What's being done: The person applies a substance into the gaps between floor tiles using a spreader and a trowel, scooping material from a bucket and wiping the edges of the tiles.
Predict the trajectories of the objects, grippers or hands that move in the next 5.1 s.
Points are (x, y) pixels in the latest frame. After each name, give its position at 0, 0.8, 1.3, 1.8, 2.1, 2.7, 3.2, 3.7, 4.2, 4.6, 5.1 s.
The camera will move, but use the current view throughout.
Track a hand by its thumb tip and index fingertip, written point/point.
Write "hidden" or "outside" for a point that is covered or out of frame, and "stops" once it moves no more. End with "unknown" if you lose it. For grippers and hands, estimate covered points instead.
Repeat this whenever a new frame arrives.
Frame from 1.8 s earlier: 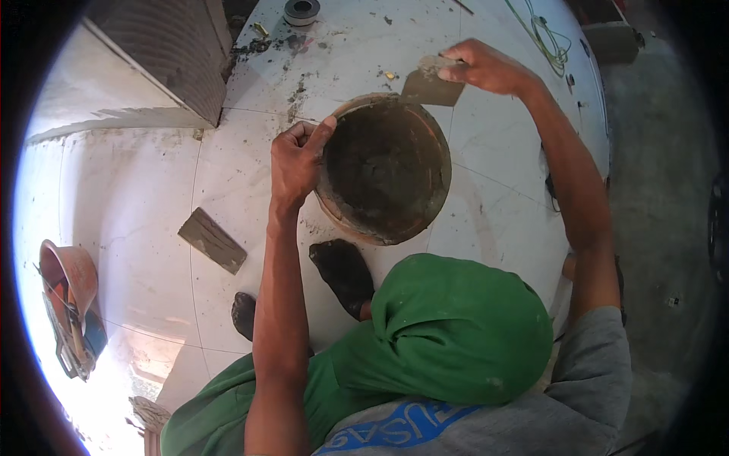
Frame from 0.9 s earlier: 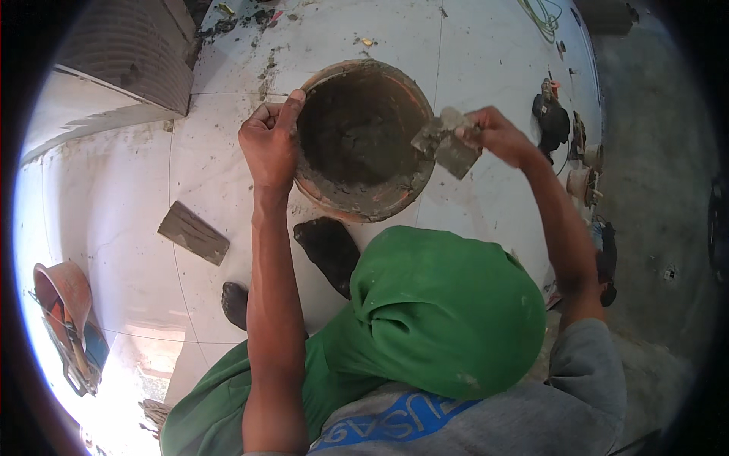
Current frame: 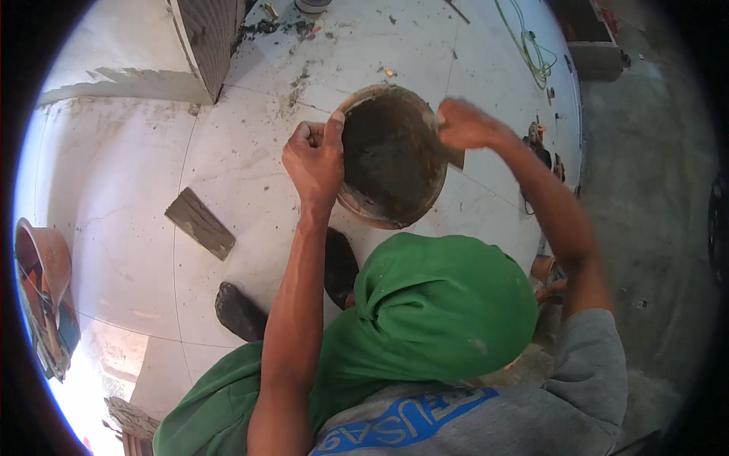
mortar bucket: (388, 156) (379, 142) (379, 147) (402, 147) (437, 145) stops
small rectangular metal spreader: (448, 148) (432, 160) (434, 201) (450, 210) (530, 121) (562, 93) (342, 222) (328, 226) (347, 167) (279, 208) (351, 217)
left hand: (339, 114)/(334, 138) (325, 97)/(319, 120) (333, 95)/(323, 117) (341, 103)/(328, 128) (376, 105)/(367, 119) unknown
right hand: (440, 126)/(452, 122) (445, 172)/(440, 160) (435, 232)/(426, 214) (464, 216)/(465, 214) (541, 149)/(540, 145) (585, 132)/(597, 126) (389, 228)/(385, 217) (380, 223)/(387, 214) (393, 169)/(400, 161) (331, 197)/(325, 178) (376, 195)/(385, 188)

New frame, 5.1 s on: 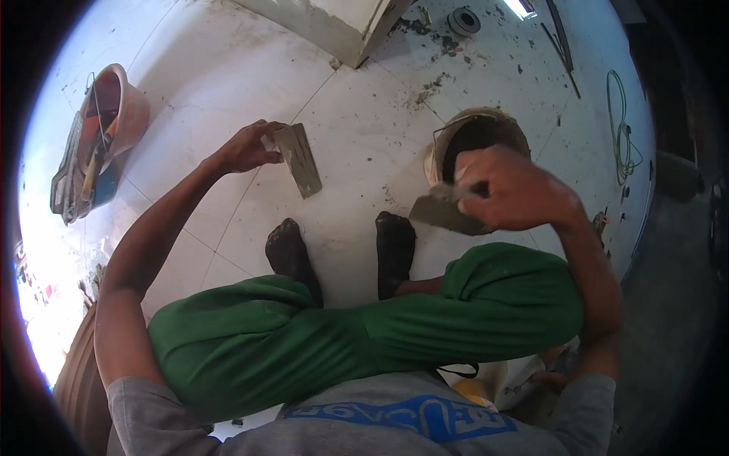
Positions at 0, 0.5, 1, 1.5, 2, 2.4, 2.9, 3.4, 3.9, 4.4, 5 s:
mortar bucket: (478, 142) (478, 142) (473, 168) (574, 319) (181, 373) hidden hidden hidden hidden hidden hidden
small rectangular metal spreader: (448, 211) (438, 179) (520, 221) (598, 341) hidden hidden hidden hidden hidden hidden hidden
brown wooden float: (297, 158) (318, 154) (184, 176) outside hidden hidden hidden hidden hidden hidden hidden
left hand: (281, 159)/(288, 129) (309, 146)/(315, 126) (163, 174)/(166, 160) outside unknown
right hand: (476, 203)/(482, 201) (460, 176)/(460, 171) (526, 204)/(527, 204) (602, 326)/(613, 308) outside unknown

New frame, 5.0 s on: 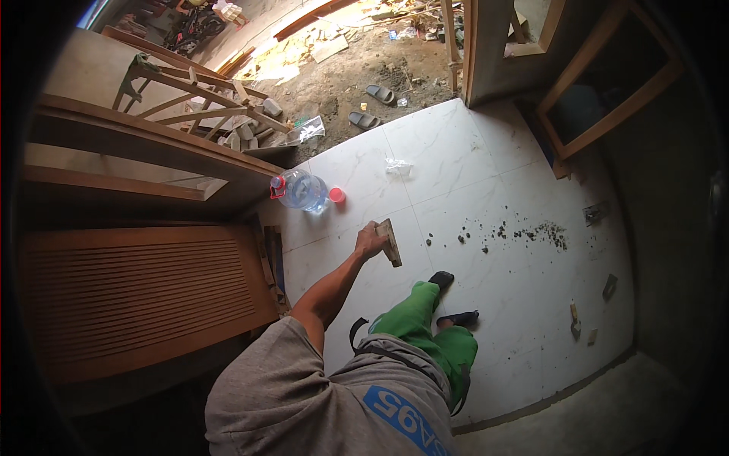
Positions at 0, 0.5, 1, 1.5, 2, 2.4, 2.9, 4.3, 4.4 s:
mortar bucket: hidden hidden (468, 406) (503, 400) (571, 340) (599, 273) (602, 258) stops
small rectangular metal spreader: hidden hidden (450, 414) (497, 406) (573, 339) (597, 277) (600, 250) (589, 292) (589, 292)
brown wooden float: (390, 243) (415, 251) (547, 259) (576, 267) (593, 241) (594, 248) (598, 243) (579, 295) (581, 287)
left hand: (386, 236)/(379, 228) (418, 242)/(410, 237) (555, 255)/(553, 248) (582, 263)/(583, 258) (598, 236)/(598, 232) (597, 245)/(595, 240) (602, 240)/(596, 234) (583, 290)/(581, 282) (586, 289)/(583, 281)
right hand: (443, 392)/(443, 400) (430, 404)/(422, 410) (450, 414)/(442, 414) (494, 409)/(492, 409) (567, 343)/(562, 345) (595, 283)/(593, 284) (595, 257)/(590, 258) (551, 317)/(548, 318) (555, 314)/(551, 317)

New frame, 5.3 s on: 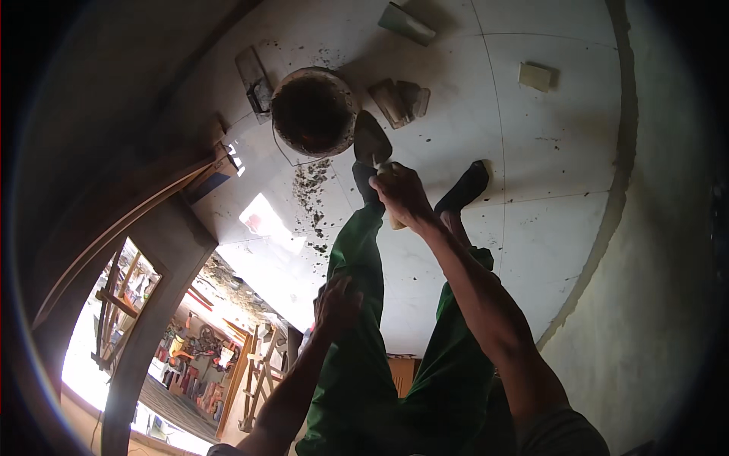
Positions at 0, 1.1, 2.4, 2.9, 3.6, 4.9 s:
pointed trowel with wooden handle: (377, 160) (286, 76) stops
small yellowish float: (535, 76) (535, 76) (535, 76) (503, 40) (520, 101) (461, 34)
green rubber float: (407, 24) (407, 24) (407, 24) (407, 24) (435, 24) (529, 4)
left hand: (361, 297)/(350, 280) (363, 274)/(344, 264) (451, 25)/(449, 8) (503, 49)/(496, 35) (413, 42)/(404, 30) (478, 0)/(482, 6)
right hand: (373, 178)/(382, 175) (470, 313)/(482, 300) (523, 83)/(550, 67) (516, 35)/(499, 38) (519, 114)/(523, 92) (577, 38)/(594, 36)

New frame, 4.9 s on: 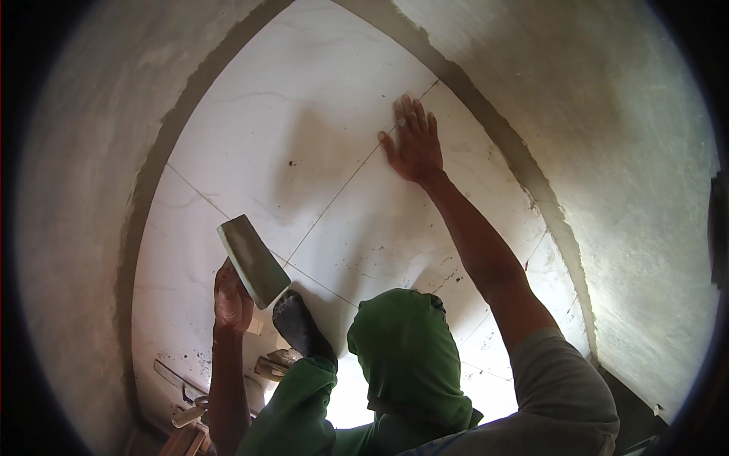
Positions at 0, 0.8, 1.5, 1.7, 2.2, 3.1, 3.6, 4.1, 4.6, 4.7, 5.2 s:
green rubber float: (253, 261) (337, 38) outside (385, 26) (396, 46) (293, 80) (292, 7) (268, 26) (275, 19) (275, 13) (259, 31)
left hand: (237, 261)/(253, 248) (327, 36)/(329, 39) (325, 4)/(318, 5) (368, 26)/(357, 23) (382, 42)/(377, 42) (304, 123)/(292, 117) (275, 135)/(248, 132) (274, 136)/(246, 135) (278, 135)/(248, 136) (284, 136)/(254, 137) (284, 141)/(255, 139)
right hand: (386, 133)/(400, 102) (398, 121)/(419, 96) (395, 130)/(415, 100) (402, 126)/(421, 100) (401, 123)/(422, 100) (313, 76)/(310, 75) (303, 1)/outside (279, 26)/(279, 31) (282, 19)/(280, 26) (282, 15)/(283, 22) (262, 39)/(267, 44)

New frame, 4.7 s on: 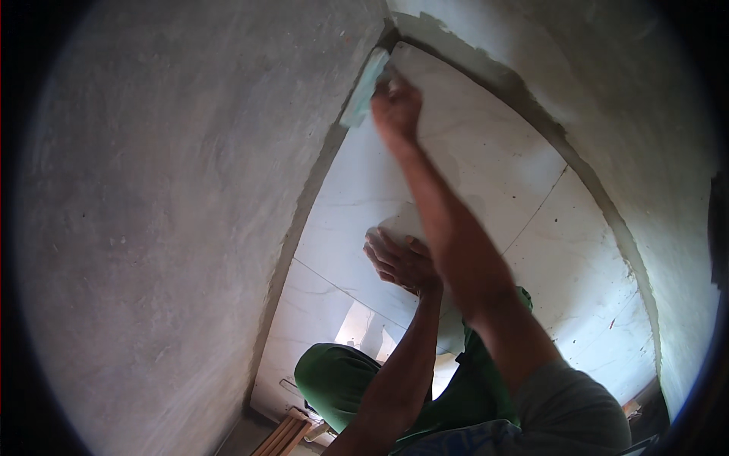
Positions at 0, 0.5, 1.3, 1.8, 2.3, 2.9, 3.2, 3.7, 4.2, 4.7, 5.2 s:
mortar bucket: (340, 431) (340, 431) (340, 431) (340, 431) (340, 431) (340, 431) (340, 431) (351, 435) (316, 401) (312, 398) (310, 398)
green rubber float: (364, 88) (353, 112) (330, 195) (535, 231) (553, 213) (504, 195) (402, 312) (387, 369) (340, 408) (343, 375) (339, 370)
left hand: (410, 233)/(377, 231) (410, 237)/(379, 233) (403, 244)/(375, 238) (405, 235)/(375, 227) (440, 235)/(432, 208) (363, 373)/(366, 358) (397, 428)/(409, 420) (363, 445)/(360, 429) (324, 418)/(328, 402) (315, 416)/(310, 397) (309, 416)/(304, 398)
right hand: (375, 90)/(378, 94) (359, 122)/(366, 125) (343, 180)/(343, 172) (527, 224)/(531, 209) (553, 213)/(547, 200) (508, 217)/(503, 199) (413, 330)/(413, 308) (399, 382)/(403, 366) (328, 410)/(323, 398) (329, 374)/(334, 370) (324, 372)/(328, 365)

